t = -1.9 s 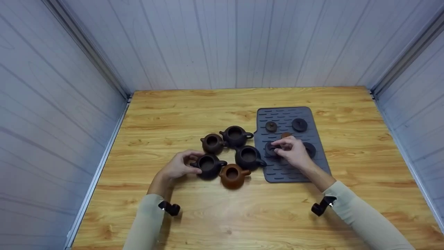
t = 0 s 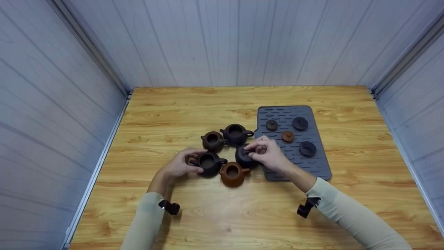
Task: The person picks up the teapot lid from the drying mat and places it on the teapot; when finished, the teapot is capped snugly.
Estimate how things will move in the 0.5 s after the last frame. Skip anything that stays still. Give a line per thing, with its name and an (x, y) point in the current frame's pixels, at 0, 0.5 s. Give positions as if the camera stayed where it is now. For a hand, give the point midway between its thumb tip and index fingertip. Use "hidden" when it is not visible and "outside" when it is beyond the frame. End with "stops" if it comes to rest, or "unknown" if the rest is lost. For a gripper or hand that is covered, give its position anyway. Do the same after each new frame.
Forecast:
round dark teapot lid: (245, 153) (236, 154)
right hand: (244, 151) (234, 152)

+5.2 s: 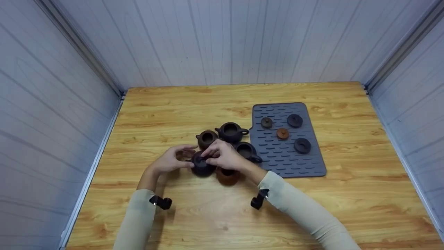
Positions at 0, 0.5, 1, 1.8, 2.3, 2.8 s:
left hand: (194, 154) (194, 140) (201, 137) stops
right hand: (201, 158) (205, 160) (208, 157) (223, 147) (233, 138) (245, 126)

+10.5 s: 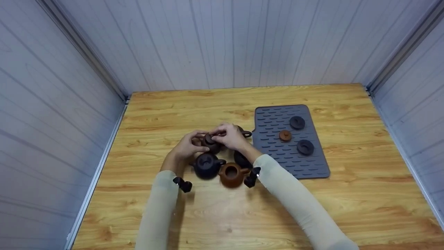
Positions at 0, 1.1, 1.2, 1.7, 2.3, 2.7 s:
right hand: (208, 135) (207, 137) (207, 137) (209, 137) (220, 137) (231, 133)

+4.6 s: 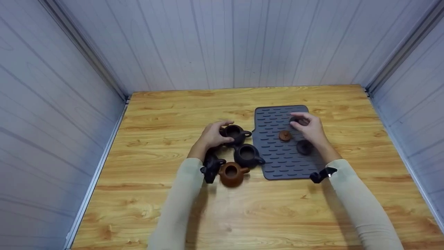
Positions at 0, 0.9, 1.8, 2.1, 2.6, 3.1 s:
round dark teapot lid: (297, 122) (297, 123) (296, 124) (295, 124) (293, 125) (288, 124)

